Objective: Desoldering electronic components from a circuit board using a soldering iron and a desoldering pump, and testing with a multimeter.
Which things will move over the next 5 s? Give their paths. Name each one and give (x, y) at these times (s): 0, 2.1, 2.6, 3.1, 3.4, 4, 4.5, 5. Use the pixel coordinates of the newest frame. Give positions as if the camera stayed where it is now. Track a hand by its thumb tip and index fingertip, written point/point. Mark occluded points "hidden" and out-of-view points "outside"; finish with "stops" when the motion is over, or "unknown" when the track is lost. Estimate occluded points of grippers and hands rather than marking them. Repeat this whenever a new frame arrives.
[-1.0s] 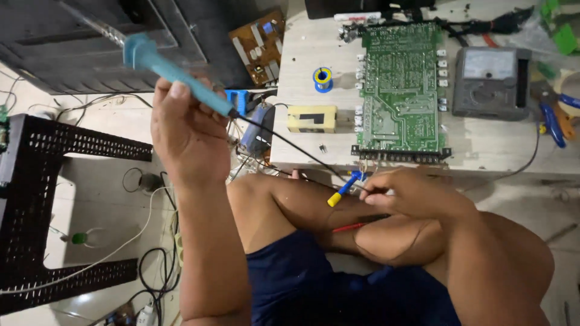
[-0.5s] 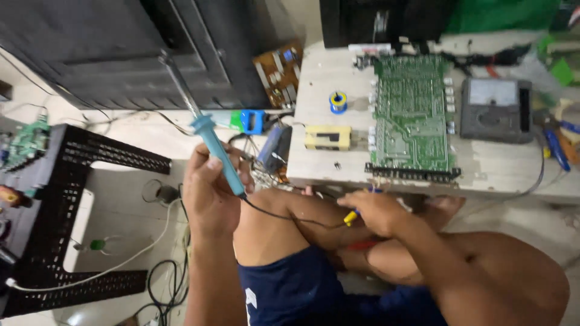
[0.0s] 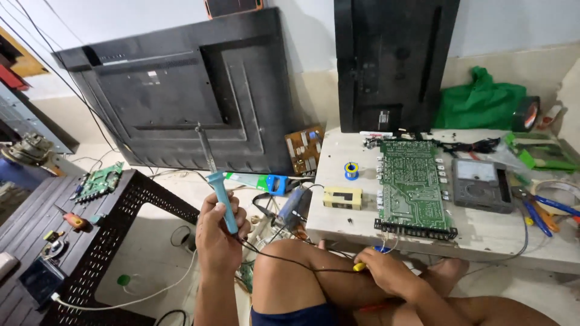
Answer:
light blue soldering iron: (217, 184) (300, 124) (304, 138) (309, 143) stops
blue and yellow desoldering pump: (371, 258) hidden hidden (387, 250) (384, 267) (384, 262) stops
black multimeter probe: (393, 314) (393, 314) (393, 314) (393, 314) (393, 314) (393, 314) (393, 314) (382, 307)
left hand: (221, 209)/(228, 194) (309, 132)/(302, 133) (311, 149)/(306, 152) (314, 153)/(305, 153) (297, 186)/(302, 202) (315, 202)/(323, 205) (346, 212)/(354, 204) (437, 273)/(444, 280)

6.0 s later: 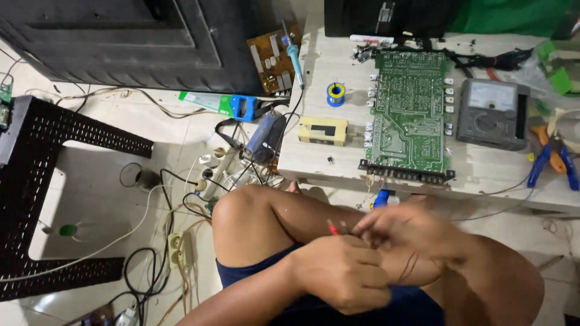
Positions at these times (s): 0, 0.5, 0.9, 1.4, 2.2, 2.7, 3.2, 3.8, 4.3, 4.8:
red multimeter probe: (334, 231) (354, 222) (362, 197) (374, 121) (371, 125) (368, 128) (368, 132) (368, 133) (361, 135) (361, 135)
black multimeter probe: (350, 232) (359, 224) (366, 218) (472, 134) (419, 173) (418, 169) (414, 169) (413, 170) (401, 169) (401, 168)
left hand: (377, 296)/(371, 292) (396, 281)/(415, 280) (380, 226)/(393, 215) (388, 125)/(384, 101) (381, 112)/(381, 105) (380, 114)/(374, 109) (381, 119)/(374, 113) (380, 120)/(375, 115) (377, 125)/(373, 120) (378, 126)/(374, 122)
right hand: (388, 218)/(373, 219) (363, 228)/(358, 225) (387, 202)/(375, 187) (486, 127)/(479, 121) (408, 135)/(407, 128) (406, 133)/(405, 125) (404, 134)/(405, 125) (404, 135)/(404, 125) (402, 129)/(403, 121) (403, 129)/(404, 122)

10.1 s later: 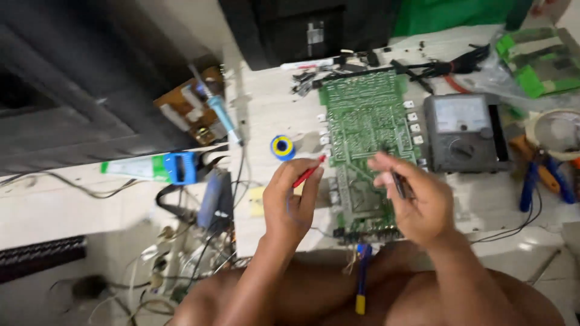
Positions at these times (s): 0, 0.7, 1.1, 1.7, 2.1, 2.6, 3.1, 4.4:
red multimeter probe: (308, 172) (307, 293) (330, 280) (428, 251) (413, 251) (386, 242) (380, 246) (370, 245)
black multimeter probe: (396, 179) (379, 280) (385, 278) (444, 238) (421, 234) (390, 227) (379, 229) (377, 230)
small black transistor: hidden (307, 237) (307, 237) (308, 228) (322, 228) (346, 227) (347, 235) (347, 240)
left hand: (320, 169)/(320, 164) (303, 302)/(297, 290) (331, 301)/(328, 274) (301, 233)/(311, 226) (313, 225)/(311, 218) (343, 239)/(336, 232) (341, 245)/(330, 231) (341, 249)/(331, 237)
right hand: (387, 175)/(378, 161) (368, 286)/(352, 265) (370, 299)/(363, 264) (420, 262)/(431, 217) (405, 264)/(404, 213) (381, 255)/(376, 219) (369, 251)/(365, 228) (361, 250)/(358, 234)

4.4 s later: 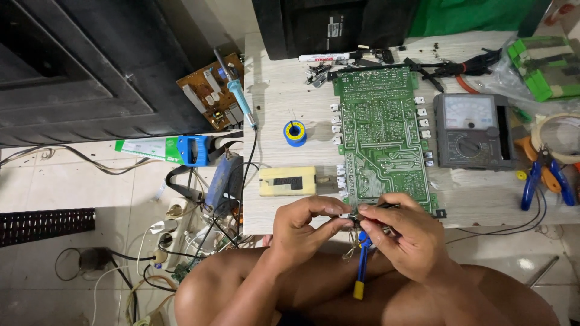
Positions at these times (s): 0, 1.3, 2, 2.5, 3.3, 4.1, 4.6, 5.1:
left hand: (346, 225)/(337, 212) (341, 216)/(340, 207) stops

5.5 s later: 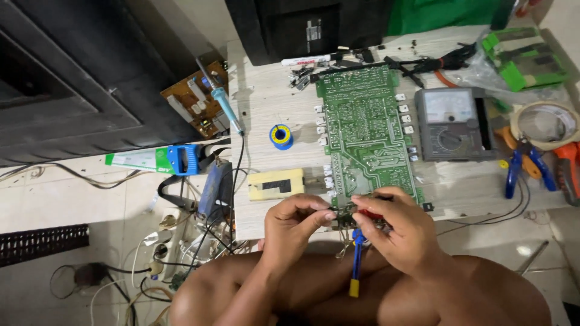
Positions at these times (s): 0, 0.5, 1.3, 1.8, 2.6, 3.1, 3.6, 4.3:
red multimeter probe: (368, 215) (366, 216) (362, 218) (363, 218) (361, 219) (363, 218) (362, 219) (388, 216)
left hand: (329, 217)/(324, 210) (332, 224)/(329, 218) (334, 228)/(330, 223) (333, 228)/(330, 223) (333, 229)/(329, 225) (331, 228)/(328, 223) (333, 230)/(329, 225) (326, 218)/(326, 214)
right hand: (359, 221)/(358, 198) (356, 222)/(354, 200) (354, 224)/(351, 205) (355, 224)/(352, 206) (352, 225)/(348, 206) (354, 226)/(352, 204) (354, 225)/(351, 205) (366, 210)/(368, 191)

